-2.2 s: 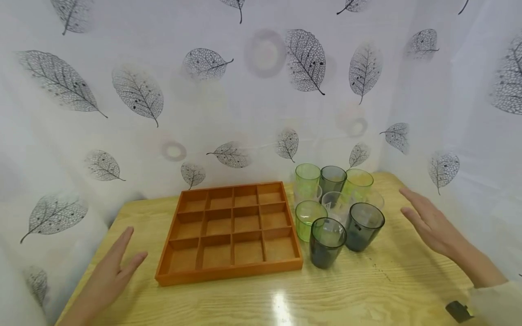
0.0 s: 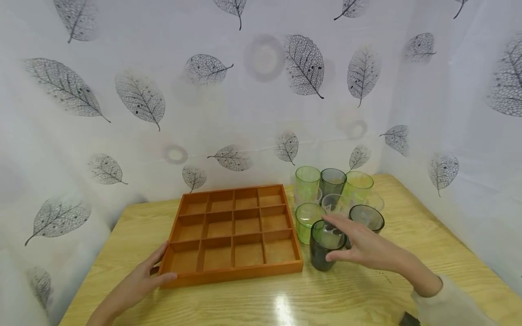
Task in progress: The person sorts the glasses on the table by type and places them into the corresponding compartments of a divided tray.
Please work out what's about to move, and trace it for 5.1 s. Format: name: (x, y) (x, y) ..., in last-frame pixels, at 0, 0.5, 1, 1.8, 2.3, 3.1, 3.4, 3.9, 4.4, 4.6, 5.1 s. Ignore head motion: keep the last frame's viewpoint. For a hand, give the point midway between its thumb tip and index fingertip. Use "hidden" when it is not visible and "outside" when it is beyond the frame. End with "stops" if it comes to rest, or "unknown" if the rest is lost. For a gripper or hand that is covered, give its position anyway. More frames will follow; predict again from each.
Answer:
dark gray glass: (327, 245) (326, 246) (325, 249) (308, 237) (283, 222) (253, 200) (245, 193) (232, 189) (222, 183) (220, 183) (219, 192)
right hand: (323, 235) (323, 236) (320, 240) (302, 225) (278, 210) (247, 186) (238, 179) (225, 174) (216, 170) (215, 172) (215, 181)

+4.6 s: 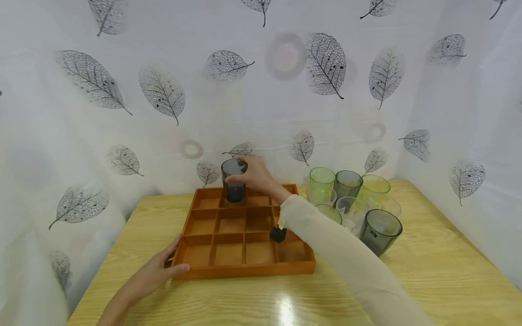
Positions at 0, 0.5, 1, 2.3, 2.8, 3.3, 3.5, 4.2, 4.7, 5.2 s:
right hand: (230, 168) (229, 177) (240, 172) (310, 202) (345, 213) (383, 220) (398, 220) (394, 222) (384, 223) (384, 223)

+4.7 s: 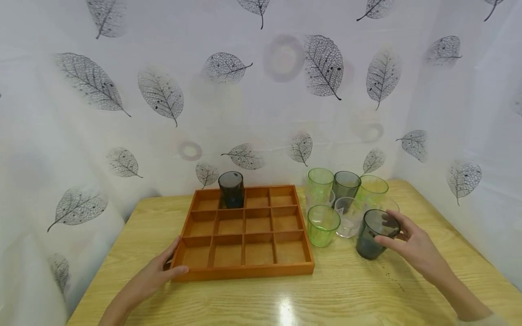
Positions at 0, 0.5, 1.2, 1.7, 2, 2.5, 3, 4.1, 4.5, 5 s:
dark gray glass: (376, 234) (378, 235) (372, 261) (347, 277) (331, 282) (295, 290) (269, 285) (260, 215) (258, 195) (257, 182)
right hand: (382, 223) (382, 223) (373, 247) (346, 265) (330, 271) (294, 278) (267, 274) (257, 199) (255, 179) (257, 168)

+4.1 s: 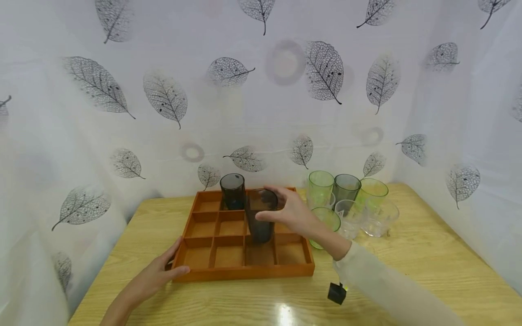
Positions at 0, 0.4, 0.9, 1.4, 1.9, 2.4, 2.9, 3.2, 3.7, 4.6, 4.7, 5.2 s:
dark gray glass: (261, 216) (260, 196) (259, 184) (259, 190) stops
right hand: (258, 200) (257, 181) (258, 169) (257, 179) (262, 175) (274, 183) (302, 194) (323, 202) (358, 201) (369, 186) (367, 185) (357, 180)

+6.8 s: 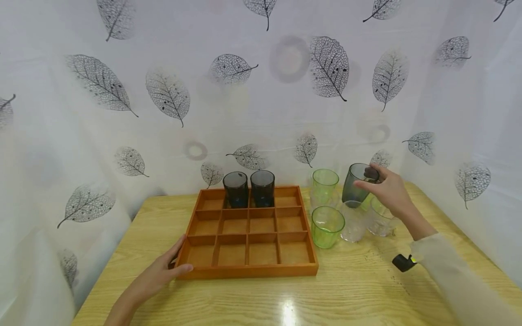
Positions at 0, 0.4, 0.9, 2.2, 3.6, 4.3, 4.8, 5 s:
dark gray glass: (359, 185) (365, 176) (368, 182) (337, 184) (290, 181) (289, 188) stops
right hand: (364, 172) (371, 163) (375, 165) (340, 166) (288, 167) (288, 169) (303, 179) (314, 183)

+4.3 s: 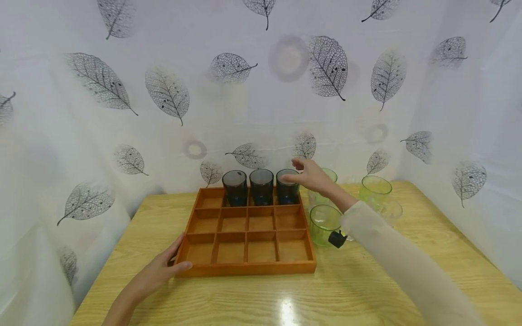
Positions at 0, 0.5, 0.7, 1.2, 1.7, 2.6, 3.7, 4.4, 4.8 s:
clear glass: (388, 213) (388, 213) (388, 213) (388, 213) (388, 213) (388, 213) (382, 216) (387, 219) (398, 219)
right hand: (287, 168) (302, 178) (313, 182) (337, 193) (364, 200) (403, 208) (387, 210) (393, 213) (402, 212)

